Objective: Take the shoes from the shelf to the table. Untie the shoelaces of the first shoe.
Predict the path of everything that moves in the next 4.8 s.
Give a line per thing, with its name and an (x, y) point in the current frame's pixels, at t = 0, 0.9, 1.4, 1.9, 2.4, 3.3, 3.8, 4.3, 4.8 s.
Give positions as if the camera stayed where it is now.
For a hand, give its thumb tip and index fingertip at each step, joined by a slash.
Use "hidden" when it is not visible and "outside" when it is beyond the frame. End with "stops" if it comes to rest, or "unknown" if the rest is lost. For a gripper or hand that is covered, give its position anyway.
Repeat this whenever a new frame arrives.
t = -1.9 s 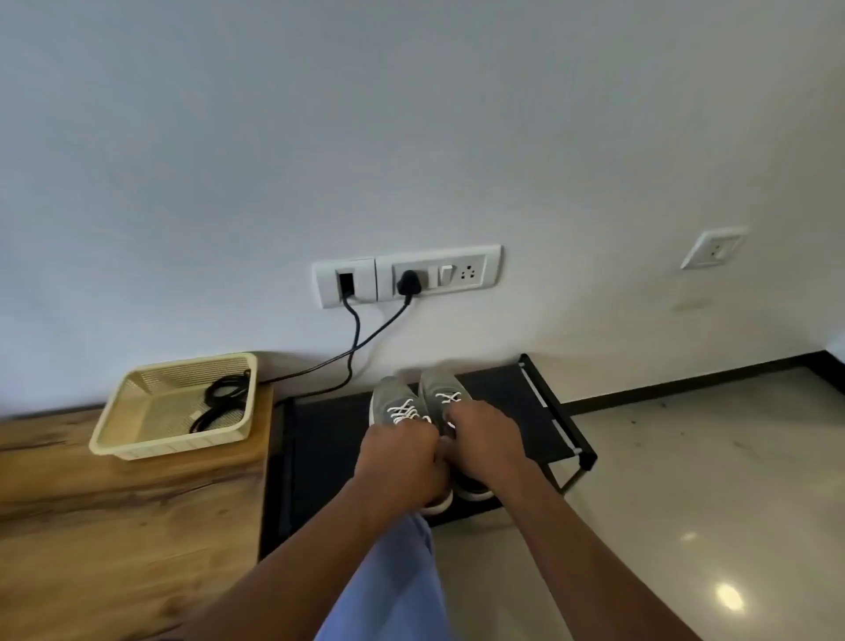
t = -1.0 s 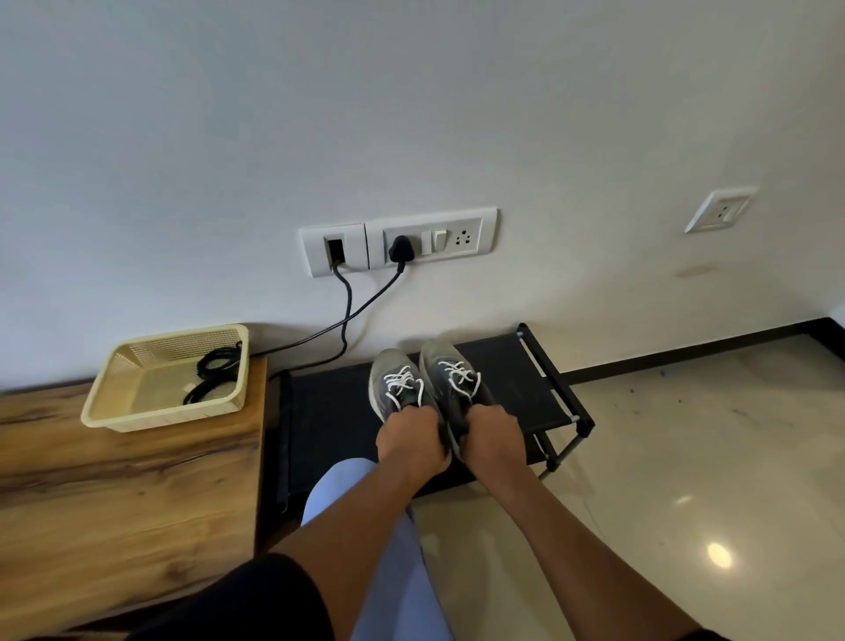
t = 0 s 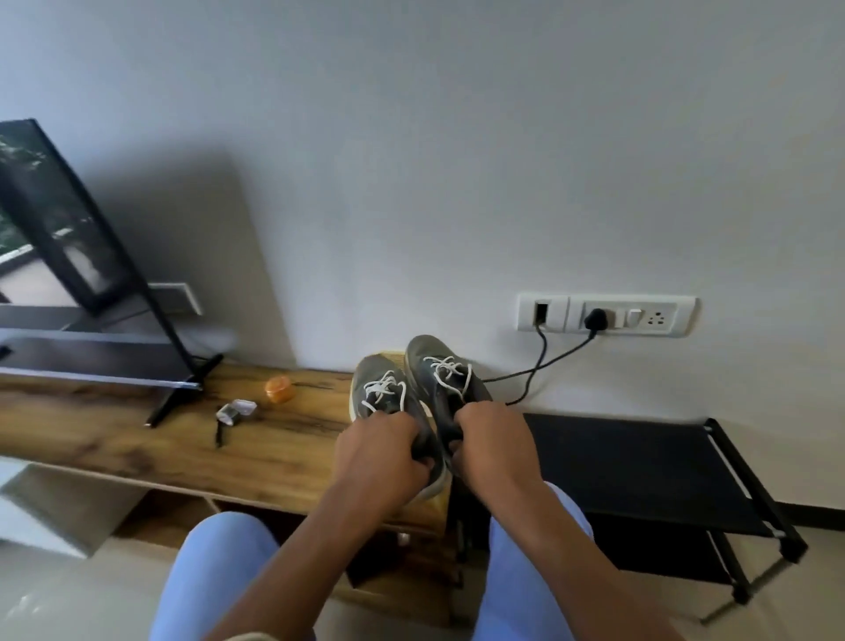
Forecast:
grey sneaker with white laces: (391, 412) (309, 457) (299, 441) (303, 417) (309, 408) (308, 400) stops
grey sneaker with white laces: (449, 394) (359, 435) (351, 436) (356, 437) (354, 436) (362, 447) stops
white shoelace: (449, 373) (353, 416) (348, 417) (353, 421) (350, 421) (354, 422) (354, 424) (346, 413) (359, 423)
left hand: (430, 448)/(412, 453) (333, 476)/(323, 474) (298, 472)/(303, 467) (289, 452)/(297, 443) (297, 441)/(298, 428) (355, 455)/(352, 440) (343, 420)/(342, 418) (316, 409)/(315, 417) (361, 429)/(359, 417)
right hand: (462, 435)/(462, 440) (372, 463)/(371, 462) (347, 473)/(356, 469) (353, 480)/(371, 474) (346, 480)/(363, 472) (379, 435)/(372, 425) (365, 427)/(355, 417) (386, 418)/(373, 424) (369, 423)/(362, 412)

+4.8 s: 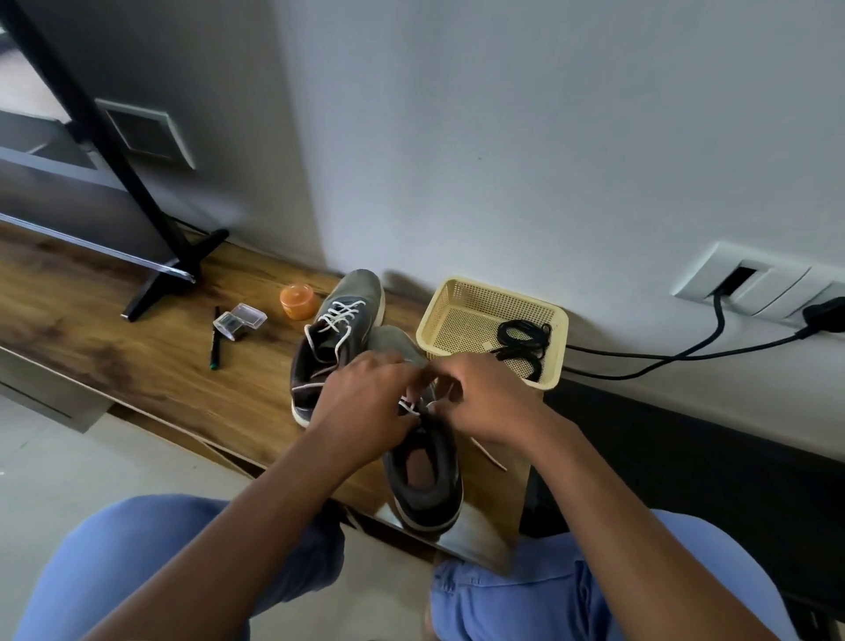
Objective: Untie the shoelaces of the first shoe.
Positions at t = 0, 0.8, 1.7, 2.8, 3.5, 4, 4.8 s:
white shoelace: (415, 403) (403, 398) (406, 394) (395, 385) (415, 397) (410, 396) (394, 390)
left hand: (417, 414)/(416, 394) (391, 391)/(390, 383) (417, 409)/(405, 389) (346, 364)/(338, 360) (396, 406)/(401, 390) (387, 405)/(411, 382) (400, 413)/(375, 402)
right hand: (431, 408)/(422, 388) (417, 421)/(409, 393) (415, 415)/(412, 391) (421, 408)/(414, 391) (411, 409)/(412, 384) (403, 409)/(407, 382) (411, 423)/(402, 400)

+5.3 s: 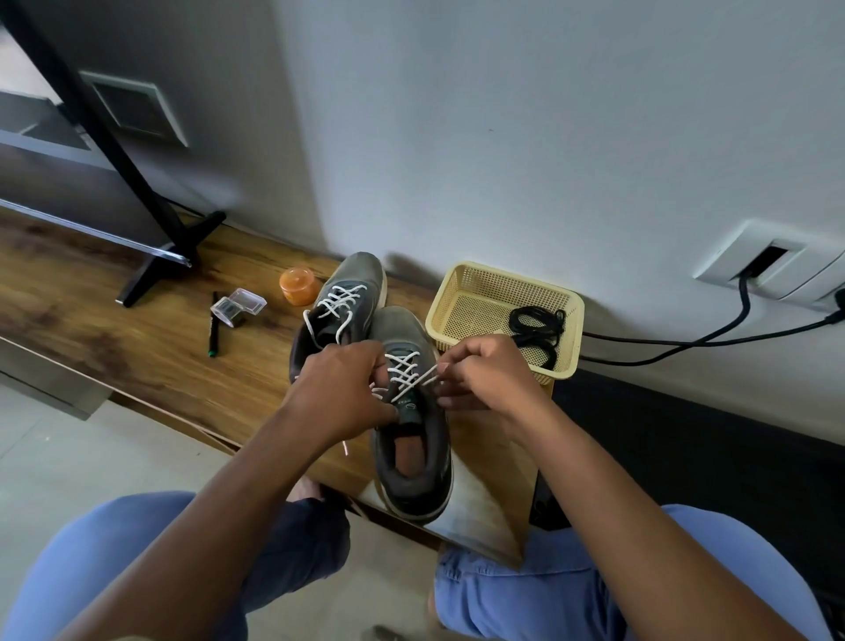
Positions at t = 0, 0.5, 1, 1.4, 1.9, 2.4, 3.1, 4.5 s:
white shoelace: (405, 374) (398, 375) (394, 370) (402, 373) (387, 375) (387, 375) (395, 370) (392, 368)
left hand: (394, 409)/(376, 383) (389, 406)/(375, 391) (392, 409)/(375, 388) (395, 404)/(371, 388) (397, 404)/(355, 426) (394, 402)/(357, 421) (390, 395)/(369, 427) (384, 401)/(367, 406)
right hand: (441, 372)/(437, 369) (411, 388)/(407, 379) (408, 403)/(404, 388) (436, 348)/(435, 352) (405, 394)/(401, 390) (403, 400)/(401, 381) (414, 378)/(414, 380) (415, 401)/(408, 400)

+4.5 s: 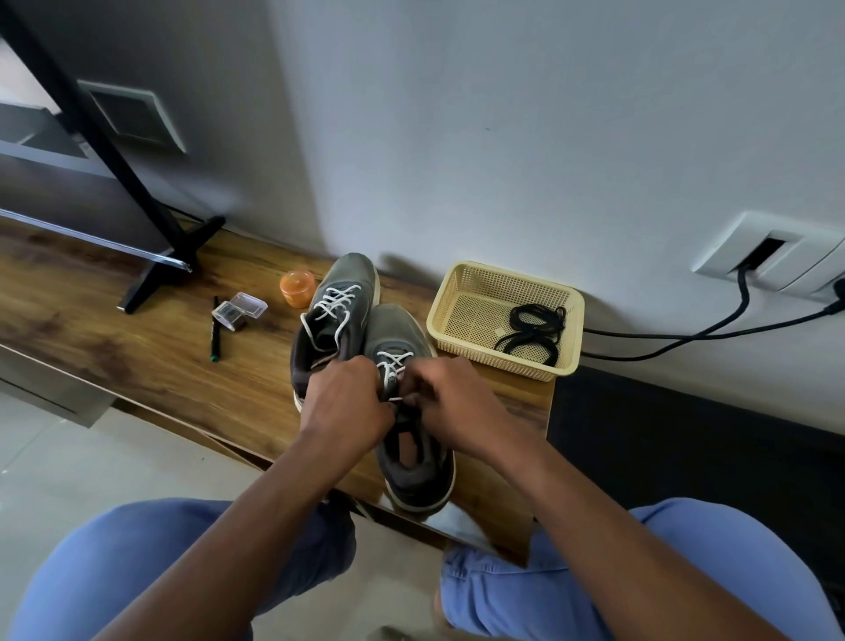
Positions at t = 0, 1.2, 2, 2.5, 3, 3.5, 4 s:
white shoelace: (393, 367) (400, 371) (406, 364) (408, 366) (405, 371) (391, 369) (416, 372)
left hand: (387, 401)/(370, 406) (402, 388)/(373, 376) (398, 376)/(390, 375) (409, 387)/(413, 371) (411, 388)/(407, 370) (347, 344)/(345, 339) (414, 391)/(404, 378)
right hand: (417, 400)/(411, 399) (445, 380)/(459, 388) (431, 396)/(444, 393) (416, 392)/(451, 400) (415, 391)/(452, 401) (428, 394)/(456, 400) (417, 396)/(451, 406)

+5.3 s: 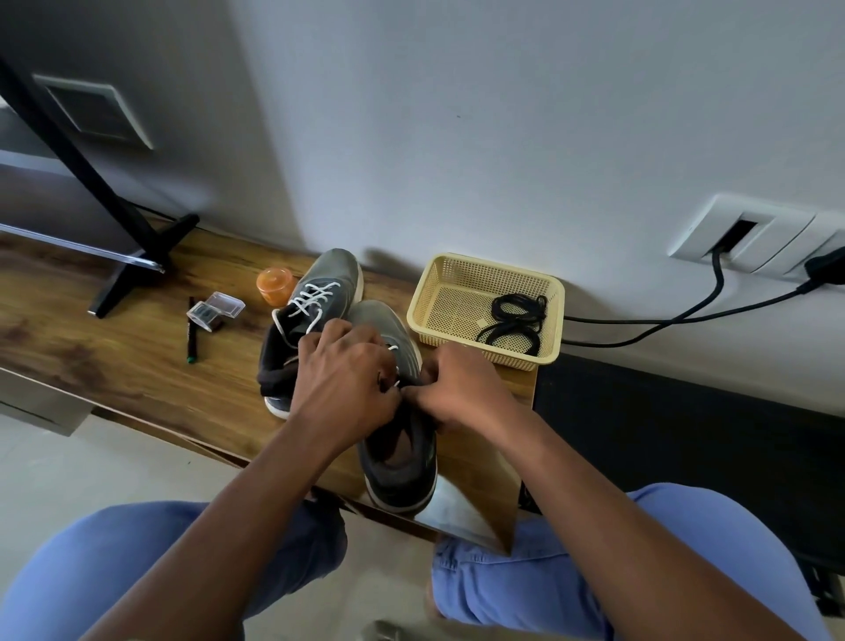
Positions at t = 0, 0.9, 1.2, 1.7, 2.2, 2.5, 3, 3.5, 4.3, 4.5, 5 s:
grey sneaker with white laces: (395, 407) (382, 408) stops
white shoelace: (393, 367) (369, 364) (367, 366) (361, 367) (377, 364) (365, 366) (380, 365) (376, 364) stops
left hand: (397, 391)/(385, 386) (380, 412)/(359, 369) (356, 395)/(348, 369) (363, 391)/(344, 359) (370, 403)/(339, 363) (365, 401)/(338, 358) (372, 405)/(342, 363) (361, 403)/(337, 392) (376, 391)/(343, 393) (362, 387)/(348, 386) (359, 386)/(354, 388)
right hand: (402, 393)/(430, 397) (377, 378)/(381, 371) (387, 373)/(387, 376) (377, 405)/(379, 383) (410, 358)/(399, 340) (387, 403)/(389, 393) (414, 342)/(413, 339) (403, 352)/(398, 357) (379, 391)/(386, 383) (383, 402)/(376, 391) (382, 384)/(393, 393)

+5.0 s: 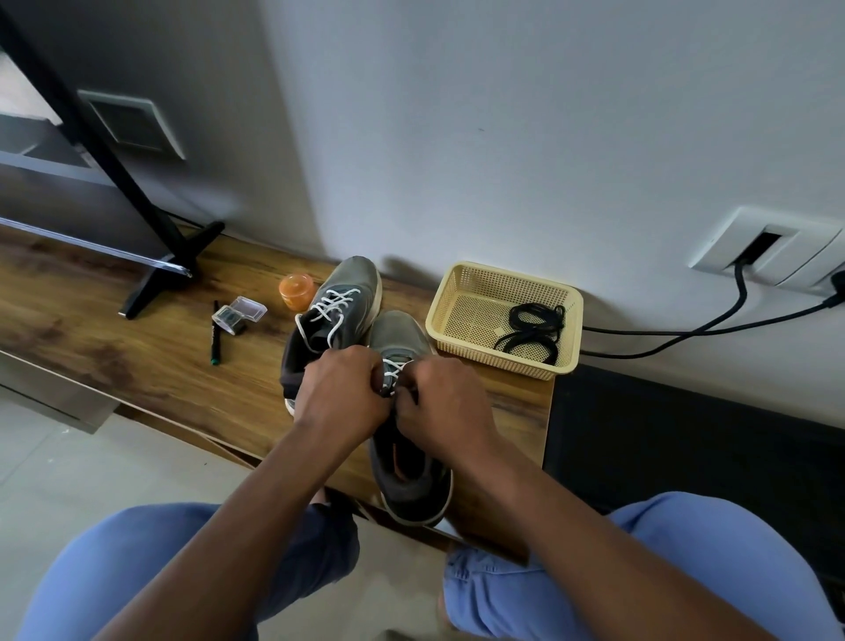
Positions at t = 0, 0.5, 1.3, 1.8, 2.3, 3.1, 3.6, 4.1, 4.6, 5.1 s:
white shoelace: (392, 374) (402, 372) (413, 371) (406, 370) (399, 372) (401, 371) (414, 372) (397, 373) (413, 376) (416, 370)
left hand: (378, 391)/(374, 392) (395, 397)/(372, 382) (398, 375)/(401, 374) (403, 381)/(418, 358) (348, 338)/(352, 330) (354, 351)/(358, 333) (416, 388)/(408, 380) (361, 364)/(358, 358) (410, 383)/(408, 375) (404, 372)/(403, 376)
right hand: (401, 389)/(412, 398) (433, 344)/(451, 370) (407, 399)/(427, 388) (417, 390)/(441, 386) (428, 393)/(455, 395) (423, 393)/(452, 393) (415, 391)/(443, 388) (419, 394)/(447, 389) (414, 384)/(437, 387) (433, 383)/(436, 391)

